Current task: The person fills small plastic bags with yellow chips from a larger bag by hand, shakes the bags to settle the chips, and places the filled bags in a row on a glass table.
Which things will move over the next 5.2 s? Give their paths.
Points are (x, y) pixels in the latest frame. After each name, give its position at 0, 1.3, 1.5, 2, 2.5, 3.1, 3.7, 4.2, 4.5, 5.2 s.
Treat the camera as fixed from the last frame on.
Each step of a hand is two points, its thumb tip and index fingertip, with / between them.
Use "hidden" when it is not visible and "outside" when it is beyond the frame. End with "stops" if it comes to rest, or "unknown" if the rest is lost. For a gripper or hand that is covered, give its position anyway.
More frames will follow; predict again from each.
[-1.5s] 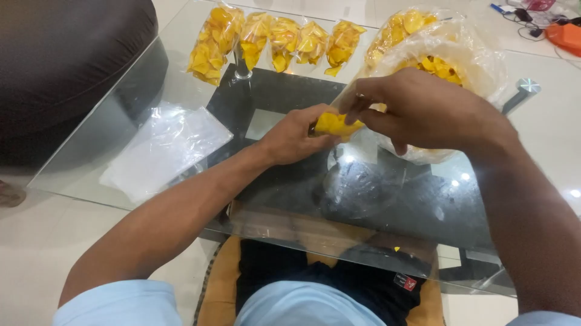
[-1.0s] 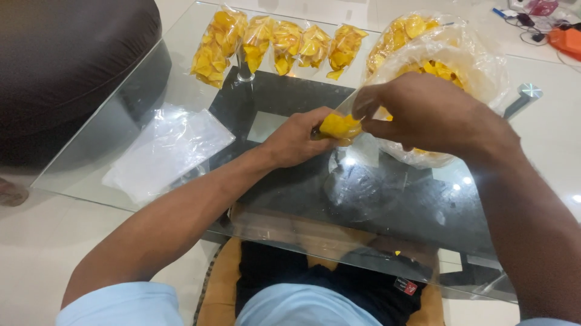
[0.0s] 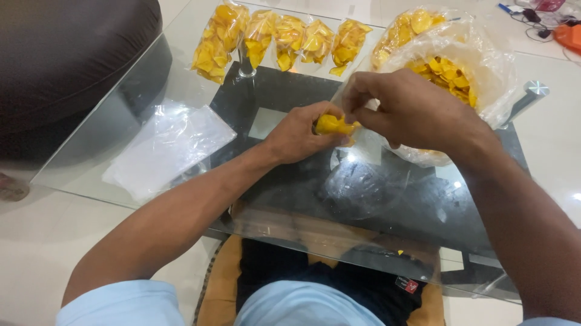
small clear bag of chips: (337, 120) (337, 119) (336, 120) (344, 120) (345, 116) (345, 116) (346, 115) (351, 119) stops
yellow chip: hidden hidden hidden hidden hidden (440, 83) (401, 45) (382, 87) (380, 98) (348, 129)
left hand: (348, 141)/(344, 122) (348, 142)/(345, 125) (348, 144)/(345, 123) (346, 146)/(348, 124) (340, 145)/(345, 121) (342, 144)/(346, 125) (343, 143)/(347, 123) (345, 145)/(349, 130) (344, 148)/(348, 133) (345, 150)/(349, 137)
right hand: (352, 113)/(345, 110) (351, 111)/(345, 111) (351, 111)/(347, 116) (444, 33)/(446, 33) (414, 117)/(392, 105) (444, 85)/(439, 83) (423, 35)/(418, 19) (391, 81)/(383, 72) (392, 94)/(383, 88) (380, 94)/(375, 89)

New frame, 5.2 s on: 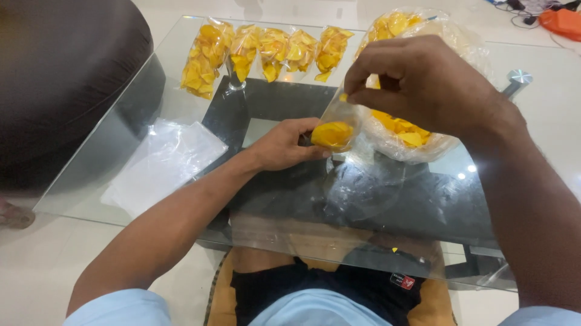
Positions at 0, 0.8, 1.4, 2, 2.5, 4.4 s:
small clear bag of chips: (335, 127) (334, 124) (320, 119) (323, 122) stops
right hand: (356, 98)/(350, 94) (359, 112)/(358, 103) (347, 124)/(341, 113) (412, 109)/(391, 99) (399, 114)/(390, 111) (353, 66)/(345, 52)

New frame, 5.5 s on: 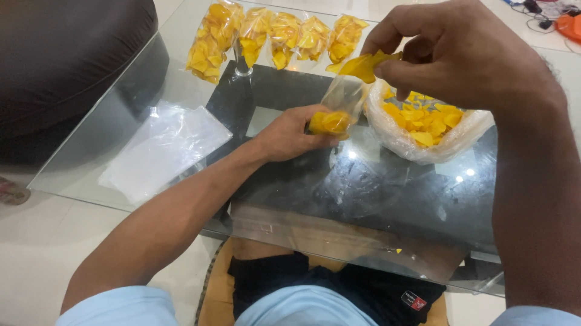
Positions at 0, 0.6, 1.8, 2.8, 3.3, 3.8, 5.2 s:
yellow chip: (362, 66) (353, 73) (337, 107) hidden hidden hidden hidden
left hand: (338, 141)/(340, 124) (337, 142)/(338, 125) (342, 138)/(340, 119) (343, 142)/(342, 101) (342, 142)/(341, 127) stops
right hand: (382, 67)/(371, 57) (364, 72)/(351, 64) (357, 81)/(351, 26) (362, 84)/(337, 55) (386, 44)/(384, 38) (430, 126)/(404, 110) (413, 42)/(404, 27)

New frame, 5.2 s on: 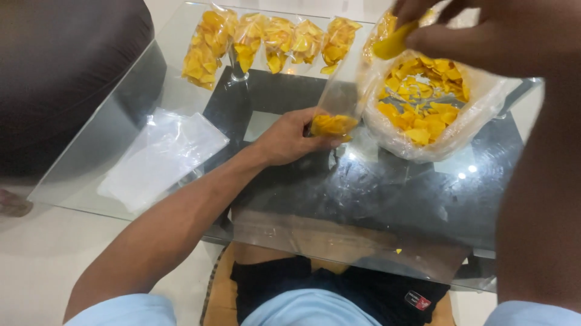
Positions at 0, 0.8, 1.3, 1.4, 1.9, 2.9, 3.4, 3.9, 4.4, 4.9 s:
large plastic bag of chips: (427, 93) (427, 93) (427, 93) (427, 93) (427, 93) (418, 86) (418, 85) (416, 88) (437, 110) (434, 107)
yellow chip: (394, 43) (337, 116) (339, 109) (339, 110) (334, 104) hidden hidden hidden hidden hidden
right hand: (402, 41)/(392, 27) (351, 75)/(348, 68) (355, 91)/(359, 80) (357, 80)/(359, 73) (365, 55)/(364, 43) (385, 41)/(401, 53) (393, 47)/(413, 46) (397, 54)/(408, 48) (403, 76)/(439, 45) (410, 60)/(416, 53)

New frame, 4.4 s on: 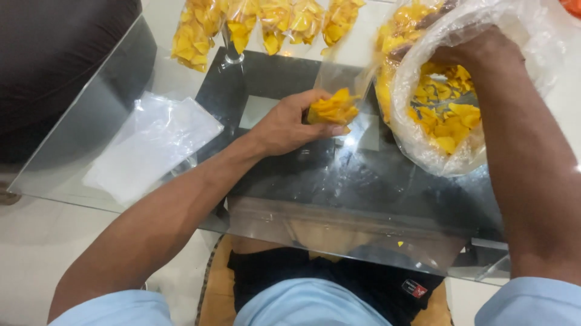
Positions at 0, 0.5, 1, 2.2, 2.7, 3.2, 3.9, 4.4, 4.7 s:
small clear bag of chips: (336, 100) (336, 100) (335, 101) (361, 109) (358, 110) (357, 109) (357, 111) (355, 105) (355, 105)
large plastic bag of chips: (452, 91) (451, 87) (450, 88) (441, 105) stops
bunch of yellow chips: hidden hidden hidden (454, 74) (462, 78) (458, 25) (367, 80) (360, 84) (369, 84)
left hand: (342, 131)/(341, 114) (342, 132)/(341, 115) (340, 130)/(340, 115) (359, 140)/(362, 122) (354, 140)/(352, 127) (354, 137)/(353, 124) (353, 137)/(362, 115) (350, 136)/(355, 114) (350, 141)/(352, 114)
right hand: (410, 56)/(450, 22) (419, 38)/(426, 31) (429, 54)/(474, 37) (458, 80)/(444, 81) (470, 74)/(468, 75) (489, 31)/(482, 3) (380, 73)/(372, 69) (372, 78)/(363, 74) (383, 77)/(379, 77)

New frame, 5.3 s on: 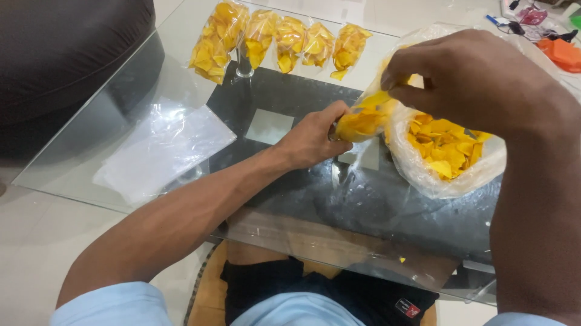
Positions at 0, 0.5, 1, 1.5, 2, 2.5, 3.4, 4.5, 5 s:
small clear bag of chips: (366, 119) (368, 113) (362, 116) (353, 123) (356, 111) (354, 119) (354, 117) stops
bunch of yellow chips: (379, 98) (383, 94) (375, 101) (390, 91) (407, 79) (388, 93) (354, 112) hidden hidden
left hand: (351, 147)/(351, 126) (359, 138)/(370, 115) (353, 139)/(365, 112) (358, 145)/(360, 122) (355, 141)/(363, 108) (357, 144)/(365, 112) (361, 144)/(361, 120) (361, 141)/(359, 124) (353, 147)/(351, 125)
right hand: (398, 90)/(390, 89) (407, 84)/(395, 84) (392, 97)/(389, 95) (371, 112)/(358, 103) (392, 100)/(381, 95) (376, 106)/(375, 109) (386, 95)/(372, 93) (373, 121)/(359, 118) (472, 92)/(459, 87)

